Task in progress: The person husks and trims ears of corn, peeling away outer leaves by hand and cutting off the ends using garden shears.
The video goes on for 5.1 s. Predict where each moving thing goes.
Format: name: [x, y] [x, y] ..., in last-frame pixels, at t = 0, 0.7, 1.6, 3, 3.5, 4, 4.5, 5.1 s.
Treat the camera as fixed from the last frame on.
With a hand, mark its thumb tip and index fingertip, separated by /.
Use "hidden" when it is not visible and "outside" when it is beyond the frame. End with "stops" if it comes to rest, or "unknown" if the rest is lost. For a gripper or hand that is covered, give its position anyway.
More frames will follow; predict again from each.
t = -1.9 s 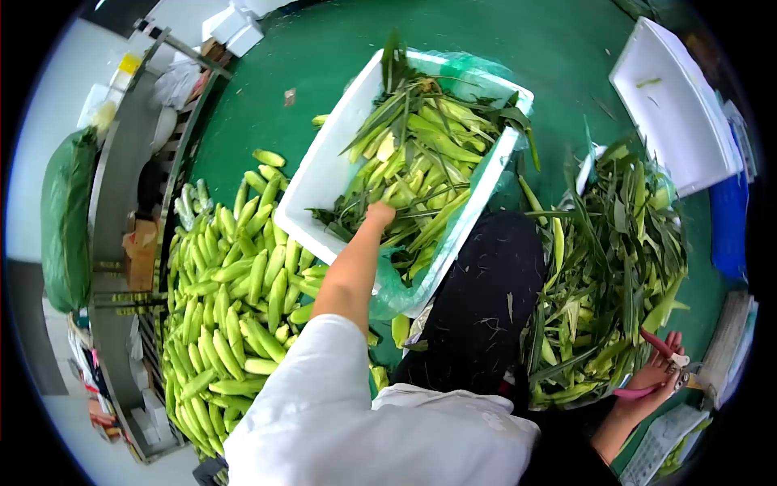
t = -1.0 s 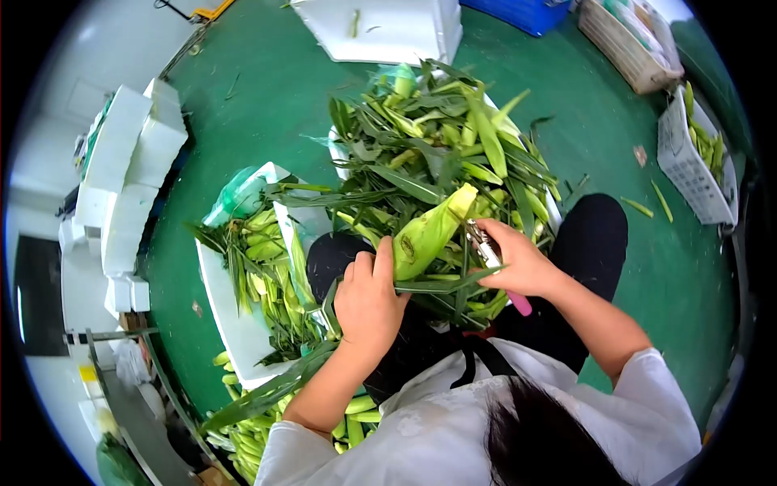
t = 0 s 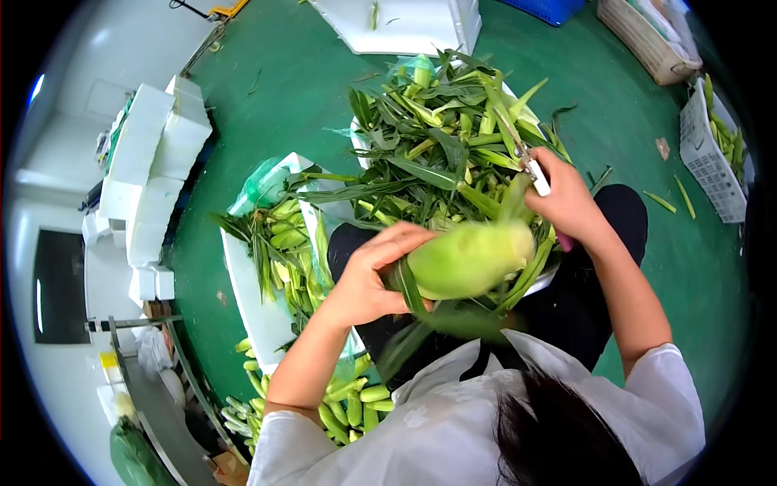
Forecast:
pink-handled garden shears: [534, 176] [529, 260] [529, 261] [521, 165] [461, 256] [489, 226] [525, 276] [495, 230]
ear of corn: [467, 259] [492, 221] [449, 274] [295, 404] hidden hidden hidden hidden
ear of corn: hidden hidden hidden hidden hidden hidden [240, 282] [413, 251]
left hand: [432, 307]/[440, 238] [471, 229]/[486, 218] [425, 269]/[467, 268] [277, 403]/[294, 389] [278, 354]/[281, 349] [347, 288]/[351, 292] [257, 294]/[252, 299] [397, 299]/[401, 267]
right hand: [532, 196]/[530, 170] [508, 280]/[533, 229] [520, 292]/[511, 284] [494, 209]/[493, 153] [466, 250]/[463, 238] [469, 246]/[469, 202] [521, 321]/[504, 278] [486, 268]/[486, 201]

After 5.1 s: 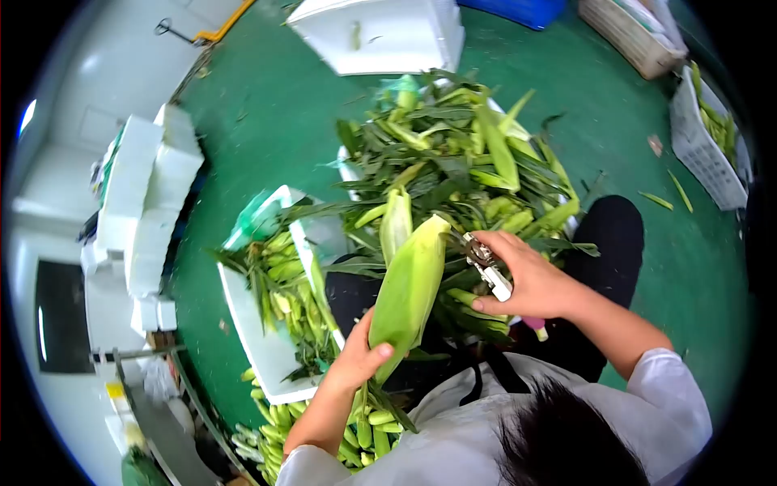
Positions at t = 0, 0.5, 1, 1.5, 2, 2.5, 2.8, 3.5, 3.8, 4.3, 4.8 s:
pink-handled garden shears: [488, 267] [531, 268] [512, 219] [526, 263] [503, 301] [526, 298] [521, 318] [485, 322] [463, 344] [436, 353] [465, 335]
ear of corn: [407, 292] [453, 302] [453, 290] [499, 314] [434, 277] [458, 301] [427, 315] [424, 346] [299, 428] hidden hidden
left hand: [393, 342]/[396, 306] [430, 336]/[449, 331] [423, 330]/[434, 294] [440, 306]/[451, 268] [451, 312]/[424, 279] [457, 331]/[442, 286] [419, 328]/[446, 294] [404, 325]/[448, 329] [285, 433]/[297, 416] [266, 394]/[268, 385] [298, 317]/[304, 311]
right hand: [480, 307]/[477, 238] [537, 289]/[527, 263] [492, 248]/[482, 222] [519, 280]/[501, 261] [489, 340]/[494, 274] [521, 323]/[507, 283] [518, 356]/[493, 317] [472, 357]/[464, 329] [459, 365]/[452, 335] [439, 386]/[434, 350] [463, 365]/[454, 338]

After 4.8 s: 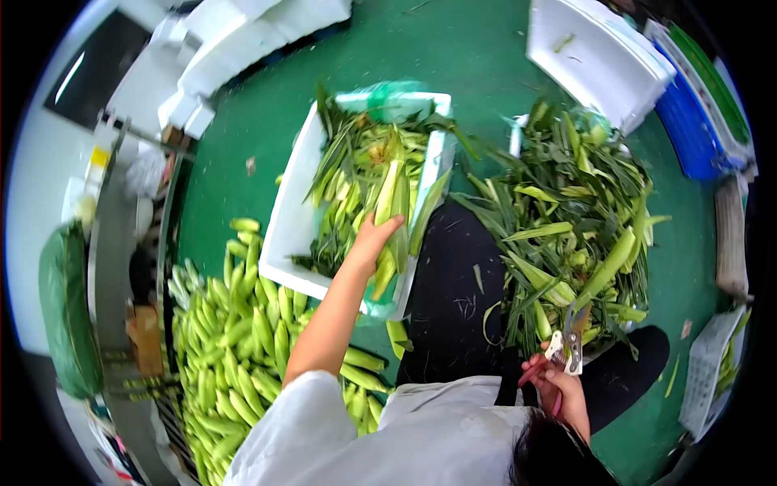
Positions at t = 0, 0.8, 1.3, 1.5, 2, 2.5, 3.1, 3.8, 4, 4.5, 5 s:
pink-handled garden shears: [565, 349] [686, 327] [635, 349] [633, 346] [614, 353] [611, 351] [583, 321] [603, 313] [576, 328] [631, 290] [576, 290]
ear of corn: [391, 207] [670, 314] [613, 296] [596, 325] [582, 300] [585, 228] [555, 256] [509, 277] [510, 258] [243, 332] hidden
left hand: [402, 219]/[400, 216] [628, 314]/[647, 270] [617, 325]/[603, 297] [605, 335]/[586, 332] [599, 287]/[586, 283] [597, 230]/[578, 196] [531, 230]/[544, 224] [492, 235]/[533, 235] [486, 221]/[522, 218] [219, 335]/[232, 319] [347, 238]/[342, 239]
right hand: [551, 373]/[546, 345] [671, 316]/[681, 312] [626, 369]/[620, 338] [621, 369]/[619, 327] [609, 370]/[597, 341] [603, 369]/[591, 342] [564, 333]/[570, 322] [605, 311]/[591, 307] [551, 342]/[550, 317] [615, 286]/[630, 263] [601, 284]/[572, 279]

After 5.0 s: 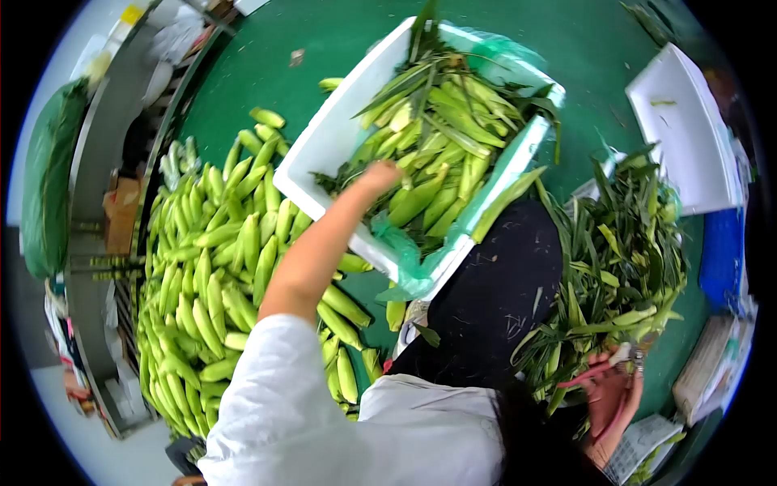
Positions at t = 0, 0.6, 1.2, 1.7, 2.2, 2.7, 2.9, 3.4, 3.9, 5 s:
pink-handled garden shears: [617, 362] [591, 383] [607, 425] [579, 422] [618, 414] [599, 418] [604, 406] [593, 396] [598, 414] [649, 399]
ear of corn: [416, 198] [556, 213] [604, 365] [670, 338] [641, 375] [610, 357] [612, 359] [603, 369] [596, 366] [614, 386]
left hand: [391, 179]/[383, 177] [537, 256]/[541, 199] [579, 375]/[611, 342] [663, 358]/[697, 309] [628, 382]/[647, 367] [623, 348]/[612, 343] [593, 382]/[616, 341] [576, 375]/[618, 357] [571, 383]/[607, 350] [594, 395]/[637, 378]
right hand: [640, 371]/[617, 348] [569, 395]/[604, 350] [599, 440]/[589, 426] [591, 423]/[581, 411] [608, 414]/[624, 391] [595, 430]/[589, 403] [588, 419]/[614, 383] [577, 411]/[603, 372] [584, 431]/[584, 412] [637, 408]/[628, 392]

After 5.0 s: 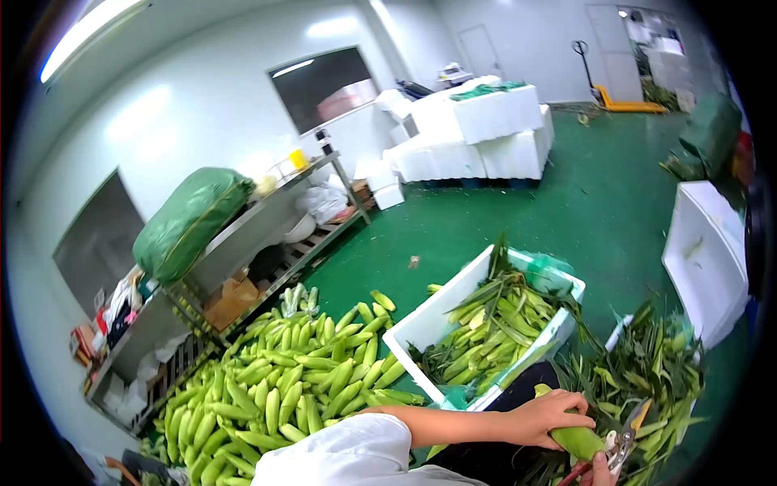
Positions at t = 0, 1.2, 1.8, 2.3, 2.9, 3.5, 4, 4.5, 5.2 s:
pink-handled garden shears: [618, 447] [553, 440] [549, 475] [557, 470] [610, 444] [632, 463] [634, 475] [596, 465] [594, 470]
ear of corn: [571, 431] [433, 371] hidden hidden hidden hidden hidden hidden hidden
ear of corn: hidden hidden hidden [488, 376] [583, 410] [599, 450] [592, 360] [585, 409] [579, 414]
left hand: [560, 447]/[590, 423] [417, 396]/[419, 386] [473, 352]/[472, 359] [490, 381]/[471, 386] [550, 433]/[577, 392] [566, 469]/[593, 432] [601, 381]/[602, 340] [581, 400]/[590, 394] [574, 391]/[585, 399]
right hand: [602, 451]/[596, 447] [536, 450]/[544, 432] [531, 483]/[533, 479] [541, 481]/[546, 468] [589, 457]/[629, 424] [619, 462]/[632, 448] [613, 479]/[631, 448] [579, 467]/[587, 456] [574, 478]/[582, 464]

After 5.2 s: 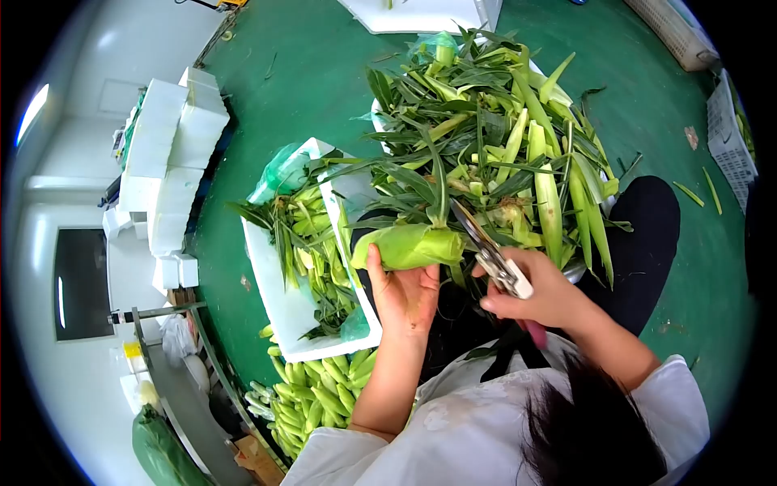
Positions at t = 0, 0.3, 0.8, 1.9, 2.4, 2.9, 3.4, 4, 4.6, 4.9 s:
pink-handled garden shears: [500, 267] [495, 288] [457, 325] [493, 311] [493, 299] [500, 302] [483, 295] [674, 196] [548, 253] [549, 270]
ear of corn: [408, 247] [405, 247] [365, 279] [339, 285] outside hidden hidden hidden hidden hidden
ear of corn: hidden hidden hidden hidden hidden hidden [313, 268] [635, 173] [481, 246] [455, 296]
left hand: [366, 248]/[394, 229] [366, 234]/[401, 222] [335, 278]/[361, 238] [350, 305]/[340, 284] [286, 478]/[294, 476] [365, 219]/[368, 222] [333, 308]/[323, 298] [504, 217]/[491, 183] [501, 257]/[480, 215] [481, 279]/[492, 266]
right hand: [484, 311]/[480, 277] [485, 319]/[484, 263] [449, 363]/[437, 309] [487, 338]/[481, 305] [503, 336]/[487, 304] [497, 322]/[489, 311] [473, 325]/[464, 304] [640, 190]/[633, 166] [530, 297]/[541, 224] [537, 309]/[524, 267]

